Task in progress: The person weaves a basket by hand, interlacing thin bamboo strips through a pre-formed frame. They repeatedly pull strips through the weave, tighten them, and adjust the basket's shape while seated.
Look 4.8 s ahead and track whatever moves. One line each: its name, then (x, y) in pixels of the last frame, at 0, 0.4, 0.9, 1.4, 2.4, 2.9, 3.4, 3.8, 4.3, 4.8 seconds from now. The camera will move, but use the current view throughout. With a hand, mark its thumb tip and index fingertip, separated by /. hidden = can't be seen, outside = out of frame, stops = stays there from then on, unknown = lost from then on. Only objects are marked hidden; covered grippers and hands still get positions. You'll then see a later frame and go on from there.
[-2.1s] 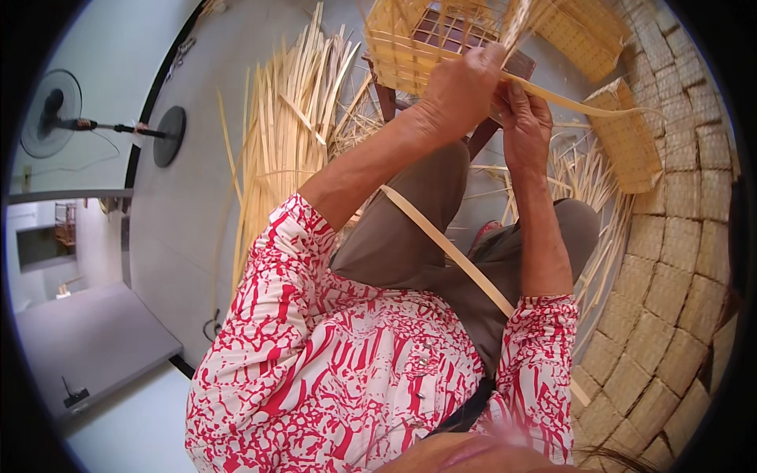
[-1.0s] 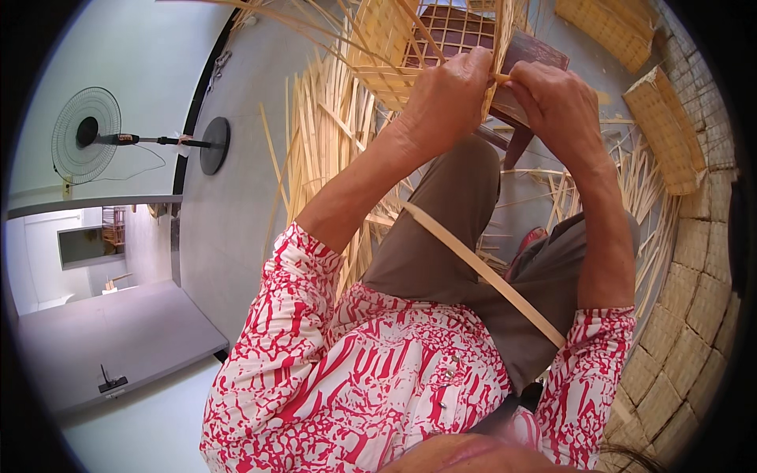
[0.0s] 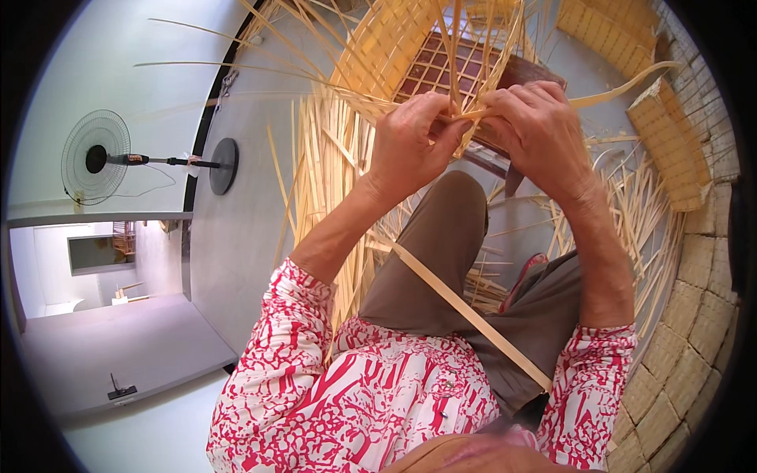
large half-woven bamboo basket: (432, 53) (420, 33) (425, 33) (419, 72) (415, 61) (445, 48) (479, 55) (506, 82) (508, 70) (500, 79)
shallow unfinished basket frame with spokes: hidden (473, 11) (473, 11) (487, 28) (499, 45) (600, 82) (663, 278) (643, 308) stops
loose flat bamboo strip: (464, 310) (464, 310) (464, 310) (464, 310) (464, 310) (464, 310) (464, 310) (503, 327) (520, 126) (469, 135)
long bamboo weaving strip: (585, 102) (561, 36) (550, 129) (553, 178) (513, 142) (608, 152) (637, 154) (556, 87) (570, 107) (649, 115)
left hand: (464, 122)/(451, 114) (439, 109)/(436, 103) (459, 111)/(447, 95) (375, 164)/(371, 160) (360, 188)/(352, 178) (386, 154)/(382, 150) (432, 100)/(423, 95) (456, 80)/(447, 75) (432, 94)/(429, 89) (393, 104)/(390, 97)
right hand: (490, 114)/(497, 104) (525, 80)/(510, 67) (517, 55)/(495, 56) (460, 143)/(459, 160) (517, 47)/(521, 50) (676, 82)/(672, 86) (703, 376)/(689, 396) (654, 402)/(640, 412) (592, 237)/(589, 215) unknown

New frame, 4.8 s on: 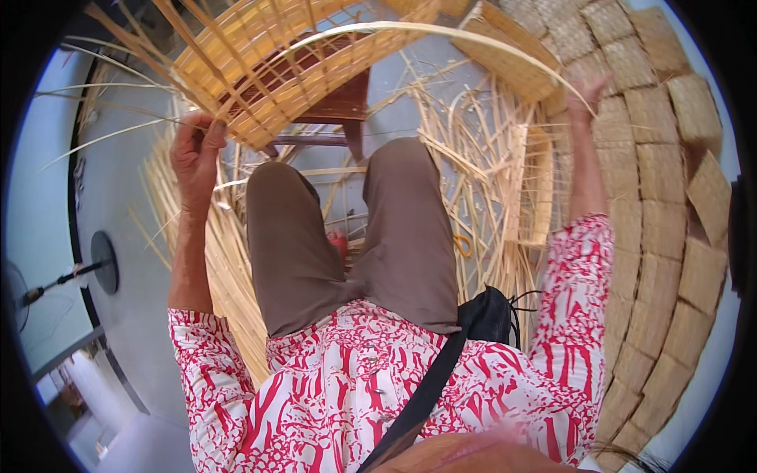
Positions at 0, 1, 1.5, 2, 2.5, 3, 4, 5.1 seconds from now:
large half-woven bamboo basket: (302, 65) (280, 49) (262, 44) (271, 43) (279, 48) (285, 54) (260, 52) (280, 30)
loose flat bamboo strip: (300, 121) (168, 227) stops
long bamboo weaving strip: (450, 32) (408, 31) (386, 151) (390, 58) (394, 39) (356, 66) (335, 54) (336, 41)
left hand: (219, 125)/(215, 120) (269, 106)/(259, 107) (283, 97)/(268, 95) (279, 94)/(272, 87) (277, 96)/(272, 92) (243, 123)/(240, 117) (199, 113)/(171, 114) (276, 100)/(273, 82)
right hand: (572, 74)/(608, 77) outside (270, 103)/(259, 69) (317, 46)/(310, 42) (392, 42)/(367, 55) (307, 155)/(291, 108) (340, 48)/(333, 54) (354, 37)/(353, 39)

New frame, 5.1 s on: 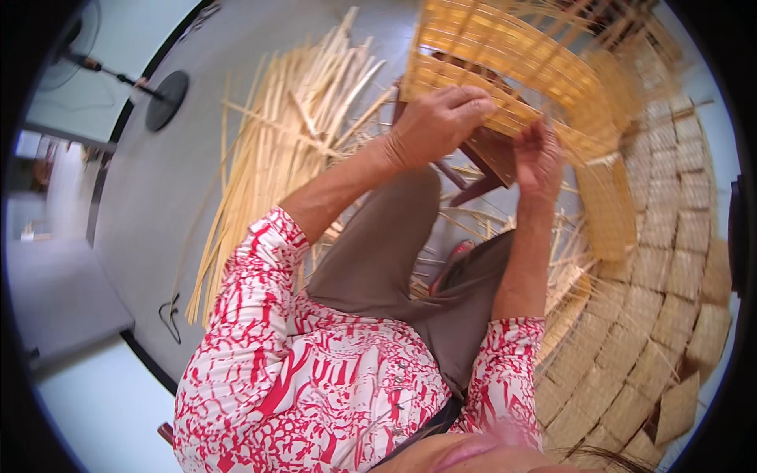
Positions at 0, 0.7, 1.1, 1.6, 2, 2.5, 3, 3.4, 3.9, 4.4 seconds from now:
large half-woven bamboo basket: (515, 71) (529, 72) (535, 71) (527, 66) (515, 72) (508, 66) (516, 63) (504, 62) (495, 67) (494, 61)
long bamboo weaving strip: (544, 118) (566, 216) (529, 221) (599, 142) (565, 137) (584, 153) (579, 212) (612, 150) (582, 174) (593, 197)
left hand: (477, 118)/(491, 106) (514, 116)/(510, 106) (513, 115)/(510, 107) (503, 95)/(512, 83) (496, 84)/(520, 61) (540, 109)/(544, 107) (552, 113)/(554, 107) (547, 102)/(548, 96) (476, 82)/(484, 76) (552, 120)/(547, 111)
right hand: (547, 122)/(543, 122) (549, 118)/(544, 92) (529, 108)/(529, 104) (529, 114)/(534, 98) (577, 147)/(571, 142) (580, 151)/(581, 144) (577, 116)/(572, 101) (576, 130)/(570, 122) (580, 164)/(574, 157) (605, 172)/(603, 164)

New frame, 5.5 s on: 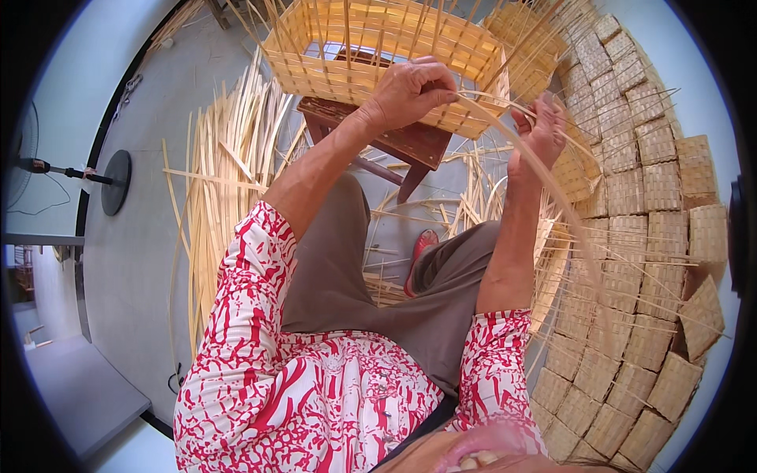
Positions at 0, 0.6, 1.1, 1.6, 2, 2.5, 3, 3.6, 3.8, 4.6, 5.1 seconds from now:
large half-woven bamboo basket: (388, 59) (375, 67) (420, 91) (422, 94) (431, 111) (428, 151) (442, 156) (408, 71) (397, 69) (391, 47) (392, 47)
long bamboo weaving strip: (538, 166) (518, 116) (474, 127) (446, 131) (441, 136) (443, 138) (453, 150) (418, 115) (462, 94) (483, 171) (480, 155)
left hand: (453, 95)/(449, 88) (425, 78)/(430, 71) (393, 72)/(395, 61) (427, 122)/(429, 114) (420, 134)/(423, 128) (427, 135)/(428, 137) (436, 162)/(437, 157) (399, 124)/(397, 109) (385, 111)/(382, 103) (393, 107)/(389, 98) (393, 111)/(390, 104)
right hand: (543, 98)/(540, 97) (509, 111)/(535, 95) (483, 133)/(470, 117) (447, 133)/(445, 129) (445, 136)/(451, 132) (449, 135)/(465, 135) (454, 152)/(470, 141) (417, 118)/(435, 115) (436, 103)/(439, 99) (431, 101)/(423, 65) (483, 77)/(477, 72)

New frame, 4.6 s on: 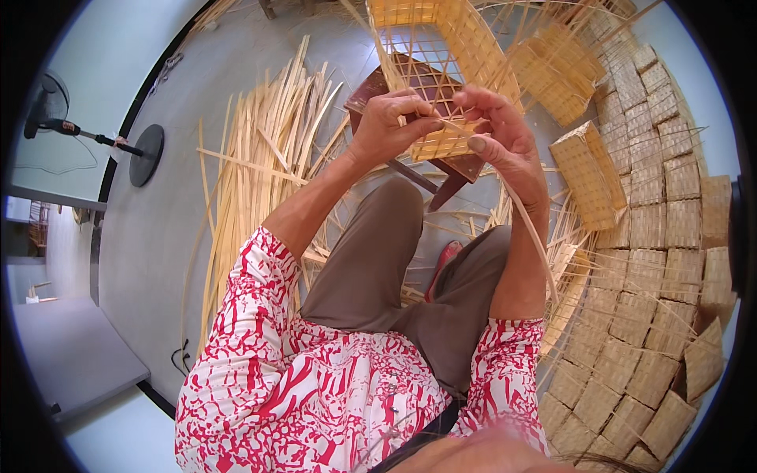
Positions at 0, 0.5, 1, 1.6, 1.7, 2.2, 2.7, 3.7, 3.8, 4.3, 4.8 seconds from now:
large half-woven bamboo basket: (440, 65) (441, 65) (446, 64) (444, 70) (442, 73) (446, 99) (442, 118) (454, 88) (456, 86) (454, 95) (450, 113)
long bamboo weaving strip: (515, 201) (514, 185) (531, 185) (534, 100) (527, 106) (485, 124) (477, 136) (457, 122) (460, 126) (478, 142) (463, 155)
left hand: (437, 124)/(434, 115) (436, 129)/(434, 121) (439, 130)/(434, 123) (437, 119)/(432, 116) (435, 116)/(430, 117) (392, 95)/(392, 92) (398, 96)/(393, 91) (391, 55)/(398, 47) (390, 58)/(394, 50) (474, 141)/(473, 129) (451, 155)/(457, 151)
right hand: (476, 130)/(471, 90) (526, 110)/(521, 104) (558, 115)/(553, 101) (579, 129)/(568, 120) (578, 126)/(569, 115) (516, 131)/(521, 124) (510, 157)/(505, 148) (492, 152)/(485, 141) (491, 153)/(484, 141) (484, 149)/(481, 143) (467, 161)/(477, 154)

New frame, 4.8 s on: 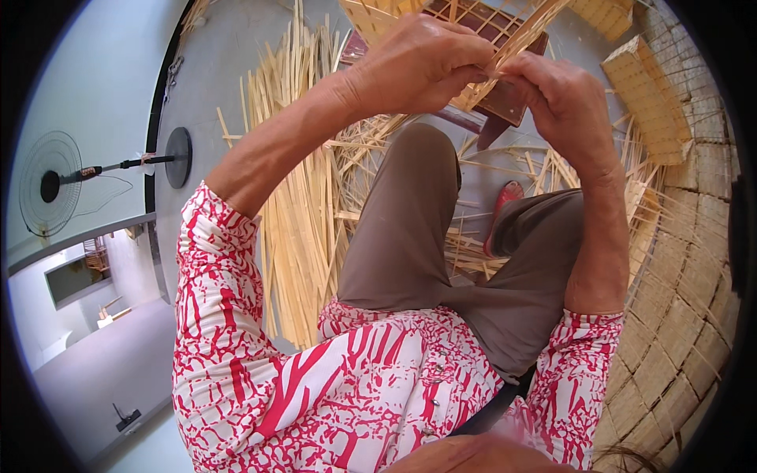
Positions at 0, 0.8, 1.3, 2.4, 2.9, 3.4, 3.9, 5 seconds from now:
large half-woven bamboo basket: (461, 24) (471, 64) outside outside outside outside outside (501, 19)
long bamboo weaving strip: (494, 73) (473, 72) (530, 15) (519, 40) outside (496, 8) (490, 12) (476, 21)
left hand: (478, 76)/(485, 70) (465, 74)/(465, 65) (434, 27)/(428, 26) (470, 36)/(463, 23) (457, 20)/(457, 9) (459, 22)/(458, 17) (451, 29)/(452, 24) (446, 35)/(446, 30)
right hand: (501, 81)/(514, 70) (492, 63)/(525, 55) (523, 41)/(535, 38) (519, 17)/(498, 3) (533, 10)/(513, 12) (529, 6)/(538, 1) (511, 3)/(516, 22) (510, 2)/(518, 18)

